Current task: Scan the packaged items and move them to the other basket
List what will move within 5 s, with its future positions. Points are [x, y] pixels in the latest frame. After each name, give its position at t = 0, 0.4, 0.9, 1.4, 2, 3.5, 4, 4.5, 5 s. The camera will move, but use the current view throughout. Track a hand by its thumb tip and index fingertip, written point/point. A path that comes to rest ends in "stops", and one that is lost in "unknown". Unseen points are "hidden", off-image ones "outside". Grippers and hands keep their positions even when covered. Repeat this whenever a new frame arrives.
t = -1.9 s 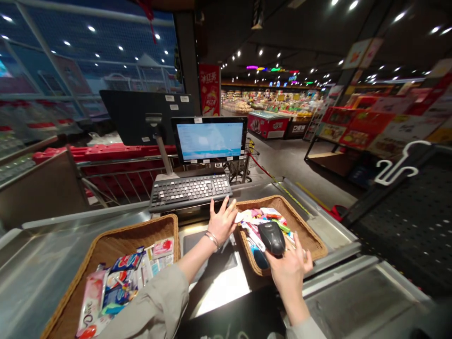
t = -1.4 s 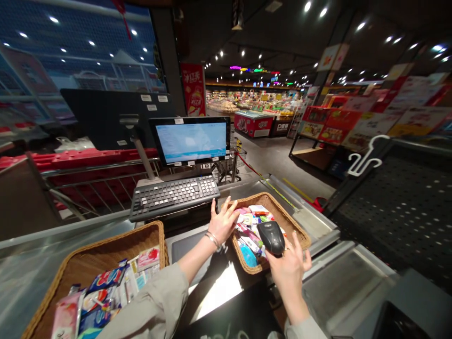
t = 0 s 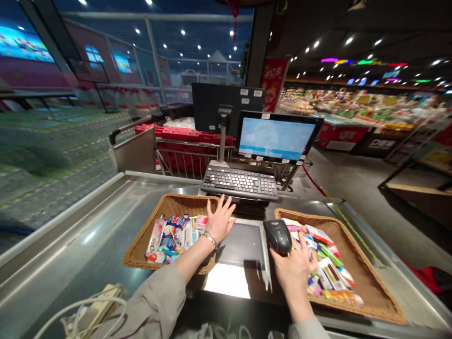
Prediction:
black handheld barcode scanner: [278, 236] [257, 231] [249, 228] [248, 230] [250, 233] [251, 233] [249, 231] [249, 228] [249, 227]
white and pink strawberry candy box: [204, 221] [204, 221] [204, 221] [204, 221] [204, 221] [202, 224] [201, 220] [202, 210] [208, 204]
left hand: [235, 219]/[236, 206] [207, 219]/[209, 207] [196, 225]/[200, 208] [198, 236]/[205, 219] [198, 227]/[204, 220] [199, 235]/[199, 219] [198, 229]/[199, 214] [199, 219]/[199, 203] [203, 213]/[202, 197]
right hand: [274, 242]/[277, 239] [255, 237]/[258, 233] [247, 235]/[251, 232] [245, 236]/[250, 236] [248, 239]/[252, 237] [247, 238]/[253, 238] [246, 236]/[251, 235] [246, 235]/[249, 233] [249, 235]/[251, 229]

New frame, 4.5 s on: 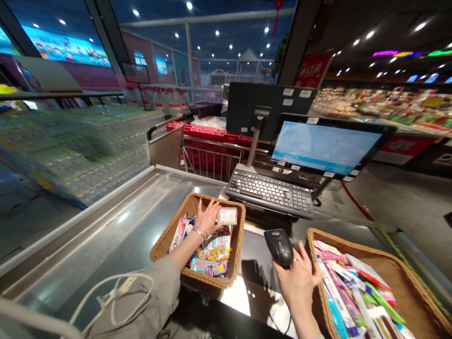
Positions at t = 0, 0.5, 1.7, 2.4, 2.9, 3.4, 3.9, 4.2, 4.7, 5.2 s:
black handheld barcode scanner: [280, 247] [281, 247] [278, 249] [283, 252] [303, 259] [334, 272] [375, 293] [399, 309] outside outside
white and pink strawberry candy box: [227, 216] [235, 211] [259, 218] [262, 219] [274, 222] [294, 227] [316, 236] [331, 245] [352, 262] [368, 268]
left hand: [222, 223]/[223, 207] [228, 219]/[228, 202] [252, 225]/[253, 209] [255, 226]/[257, 209] [265, 229]/[267, 210] [284, 234]/[287, 214] [302, 242]/[308, 221] [317, 249]/[324, 228] [336, 264]/[347, 246] [352, 270]/[361, 251]
right hand: [277, 255]/[280, 253] [282, 257]/[283, 249] [281, 263]/[279, 253] [286, 265]/[285, 255] [303, 270]/[304, 262] [326, 277]/[335, 270] [362, 295]/[374, 292] [386, 310]/[397, 310] outside outside

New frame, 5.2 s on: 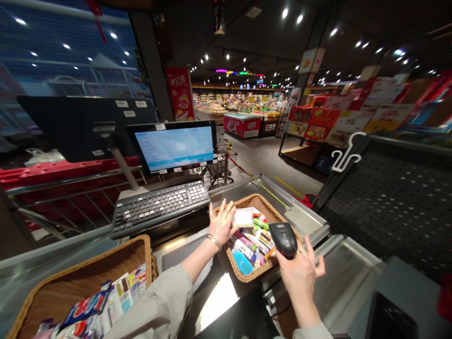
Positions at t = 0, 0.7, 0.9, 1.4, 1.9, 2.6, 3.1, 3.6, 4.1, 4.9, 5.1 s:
black handheld barcode scanner: [283, 239] [265, 231] [251, 229] [216, 231] [194, 243] [184, 251] [187, 250] [190, 248] [190, 248] [196, 247] [197, 248]
yellow snack pouch: hidden hidden hidden hidden [140, 318] [140, 318] [140, 318] [140, 318] [134, 287] [138, 304] [140, 301]
left hand: [238, 225]/[237, 209] [223, 221]/[221, 207] [209, 224]/[206, 211] [169, 245]/[166, 233] [134, 272]/[134, 258] [120, 306]/[121, 290] [134, 332]/[131, 321] outside/[127, 331] [122, 307]/[126, 295] [131, 323]/[134, 298] [129, 320]/[133, 298]
right hand: [276, 245]/[282, 244] [260, 238]/[266, 237] [244, 236]/[252, 233] [212, 242]/[218, 236] [190, 252]/[197, 245] [180, 264]/[188, 256] [184, 262]/[190, 255] [186, 258]/[194, 251] [187, 257]/[193, 250] [193, 258]/[199, 254] [194, 258]/[200, 252]

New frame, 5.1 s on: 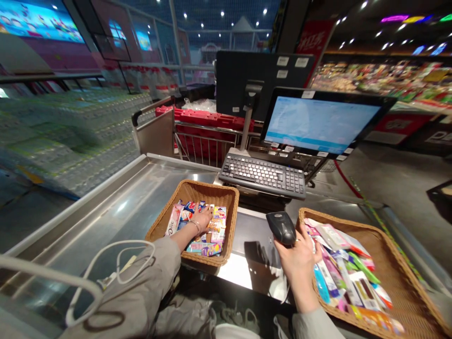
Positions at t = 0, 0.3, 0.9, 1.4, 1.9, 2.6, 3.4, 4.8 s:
black handheld barcode scanner: [282, 229] [279, 229] [271, 229] [267, 227] [264, 227] [267, 229] [270, 232] [269, 233]
yellow snack pouch: [216, 225] [218, 215] [224, 202] [230, 195] [241, 199] [248, 199] [253, 199] [251, 196]
left hand: [208, 230]/[213, 219] [212, 219]/[216, 209] [216, 209]/[223, 197] [220, 203]/[227, 192] [232, 205]/[239, 194] [238, 205]/[246, 194] [244, 205]/[251, 194] [243, 202]/[249, 191]
right hand: [277, 235]/[281, 234] [276, 235]/[279, 232] [271, 238]/[272, 232] [268, 238]/[269, 229] [268, 238]/[267, 228] [268, 239]/[269, 232] [274, 242]/[272, 237] [275, 242]/[273, 233]

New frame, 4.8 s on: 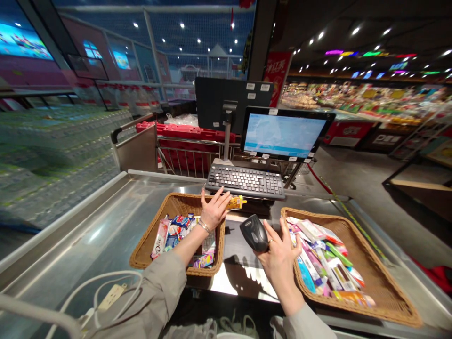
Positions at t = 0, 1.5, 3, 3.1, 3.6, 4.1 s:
black handheld barcode scanner: [255, 234] [254, 241] [273, 239] [278, 239] [307, 247] [333, 259]
yellow snack pouch: [236, 202] [236, 205] [247, 212] [252, 214] [280, 223] [298, 230]
left hand: [229, 208]/[234, 197] [226, 210]/[232, 199] [235, 208]/[245, 203] unknown
right hand: [260, 241]/[258, 233] [262, 250]/[259, 247] [281, 250]/[280, 235] [287, 251]/[286, 237] [315, 260]/[317, 247] [338, 272]/[341, 263]

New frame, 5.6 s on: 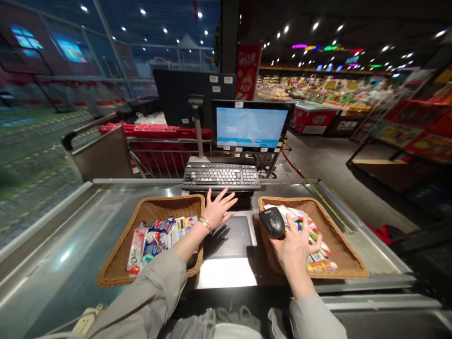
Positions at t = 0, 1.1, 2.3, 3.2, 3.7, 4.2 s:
black handheld barcode scanner: [273, 222] [238, 223] [242, 224] [236, 223] [228, 223] [223, 225]
pink candy pack: [190, 245] [190, 245] [190, 245] [186, 244] [182, 227] [185, 217]
left hand: [234, 213]/[238, 200] [181, 225]/[189, 215] [191, 234]/[196, 233] [182, 238]/[184, 232] [172, 222]/[179, 216] [172, 215]/[179, 207]
right hand: [273, 228]/[276, 230] [239, 229]/[243, 230] [242, 231]/[248, 233] [237, 230]/[241, 232] [230, 232]/[233, 230] [227, 234]/[229, 229]

